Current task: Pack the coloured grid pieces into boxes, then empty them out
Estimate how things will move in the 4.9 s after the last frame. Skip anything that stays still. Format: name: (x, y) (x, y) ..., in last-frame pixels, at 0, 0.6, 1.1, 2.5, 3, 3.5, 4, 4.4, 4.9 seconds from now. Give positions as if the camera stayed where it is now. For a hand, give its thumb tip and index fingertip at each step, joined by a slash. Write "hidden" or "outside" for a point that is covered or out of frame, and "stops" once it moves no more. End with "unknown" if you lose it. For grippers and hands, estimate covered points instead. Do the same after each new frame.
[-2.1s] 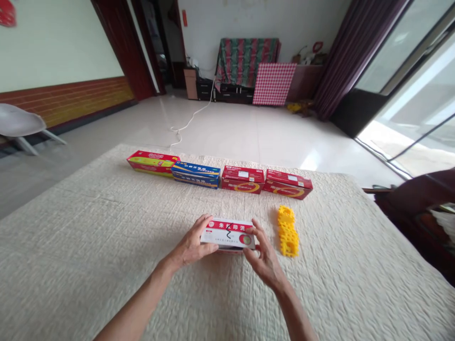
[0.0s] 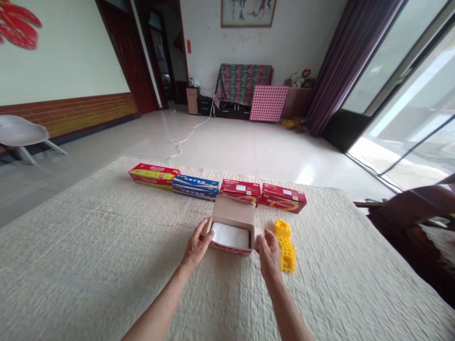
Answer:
red and white cardboard box: (232, 234) (231, 231) (230, 225) stops
yellow open-frame grid piece: (287, 261) (287, 261) (287, 261) (287, 261) (287, 261) (286, 242) (232, 215) (226, 222) (226, 222)
left hand: (211, 230)/(207, 220) (216, 239)/(207, 219) (215, 236)/(205, 219) stops
right hand: (262, 233)/(262, 226) (247, 245)/(254, 229) (244, 242)/(254, 227) (257, 249)/(263, 232) (278, 257)/(292, 252) (278, 239)/(293, 232) (226, 216)/(234, 210) (241, 216)/(248, 212) (303, 257)/(300, 253)

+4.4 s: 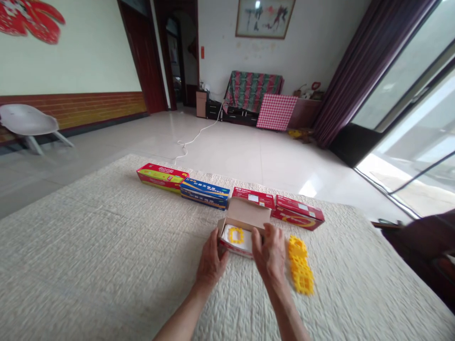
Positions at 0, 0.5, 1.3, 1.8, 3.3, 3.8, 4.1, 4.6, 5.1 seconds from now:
yellow lattice grid piece: (304, 282) (304, 282) (304, 282) (304, 282) (302, 278) (291, 280) (287, 279) (281, 282) (280, 291)
right hand: (258, 232)/(265, 228) (323, 284)/(319, 278) (289, 301)/(287, 275) (285, 309)/(274, 286) (288, 306)/(283, 282) (287, 306)/(278, 286) (283, 306)/(279, 285) (283, 306)/(279, 285) (280, 306)/(276, 287)

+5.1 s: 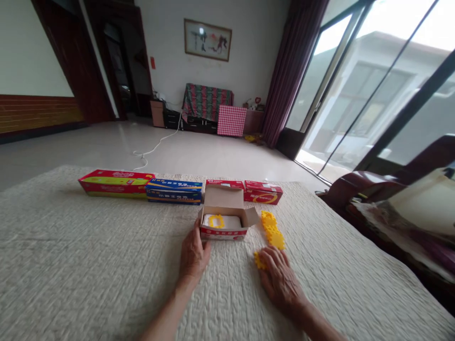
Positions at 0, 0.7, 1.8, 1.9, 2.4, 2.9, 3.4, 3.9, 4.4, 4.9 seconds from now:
yellow lattice grid piece: (262, 260) (266, 263) (231, 222) stops
left hand: (205, 240)/(199, 219) (204, 240)/(199, 219) (204, 240)/(198, 219) (204, 240)/(197, 219) (203, 241)/(194, 221) (201, 240)/(197, 223) (196, 227)/(202, 225) (197, 207)/(198, 201) (204, 212)/(212, 204) (203, 211)/(207, 204)
right hand: (265, 270)/(258, 255) (268, 270)/(262, 255) (252, 241)/(256, 228) (250, 240)/(255, 226) (249, 238)/(255, 219) (245, 238)/(245, 226) (246, 235)/(246, 228) stops

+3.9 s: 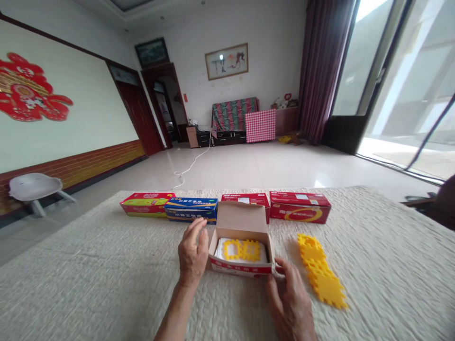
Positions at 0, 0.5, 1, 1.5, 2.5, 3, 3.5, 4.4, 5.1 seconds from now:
yellow solid grid piece: (329, 290) (329, 290) (329, 290) (329, 290) (334, 293) (333, 293) (334, 278) (229, 251) (229, 251)
yellow solid grid piece: hidden hidden hidden hidden hidden hidden (308, 277) (308, 277) (321, 280)
left hand: (203, 231)/(206, 223) (213, 236)/(224, 226) (212, 235)/(218, 226) (204, 279)/(207, 264) (199, 275)/(204, 276) (193, 270)/(199, 274) stops
right hand: (271, 274)/(273, 260) (271, 275)/(271, 260) (268, 273)/(270, 263) (269, 272)/(271, 263) (316, 284)/(331, 273) (315, 292)/(332, 281) (318, 283)/(332, 266) (241, 245)/(235, 235) (308, 281)/(330, 273)

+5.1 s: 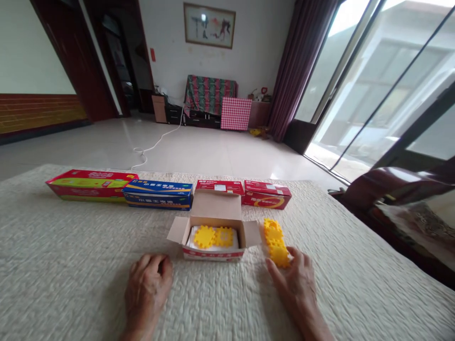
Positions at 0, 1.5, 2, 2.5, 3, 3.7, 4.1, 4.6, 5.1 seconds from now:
yellow solid grid piece: (279, 255) (226, 238) (226, 238) (226, 238) (226, 238) (226, 238) (226, 238) hidden hidden
yellow open-frame grid piece: hidden (277, 250) (280, 252) (222, 223) (205, 237) stops
yellow solid grid piece: hidden (270, 236) (270, 236) (270, 236) (270, 236) (275, 239) (273, 231) (227, 237) (224, 237)
right hand: (271, 257)/(286, 248) (280, 248)/(283, 244) (271, 249)/(282, 243) (218, 234)/(224, 228) (238, 229)/(244, 228) (267, 236)/(280, 230) (267, 231)/(279, 227) (229, 230)/(237, 223) (220, 230)/(215, 235)

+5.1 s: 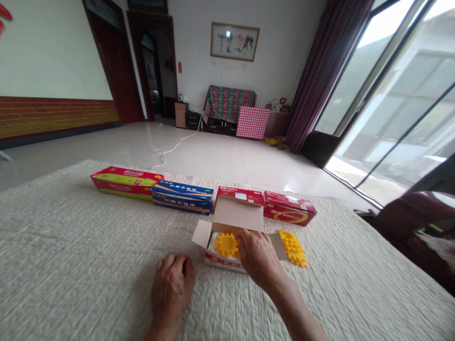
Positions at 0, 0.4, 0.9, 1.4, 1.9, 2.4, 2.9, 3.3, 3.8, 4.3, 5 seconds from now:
small stack of yellow grid pieces: (293, 248) (293, 248) (293, 248) (293, 248) (293, 248) (294, 244) (288, 236) (292, 254) (296, 272) (301, 291) (310, 295)
right hand: (242, 239)/(236, 244) (239, 240)/(233, 242) (233, 251)/(219, 241) (226, 247)/(219, 238) (305, 254)/(311, 249) (291, 241)/(300, 236) (281, 237)/(281, 233) (288, 252)/(286, 246) (288, 271)/(287, 260) (287, 282)/(288, 269) (288, 280)/(287, 267)

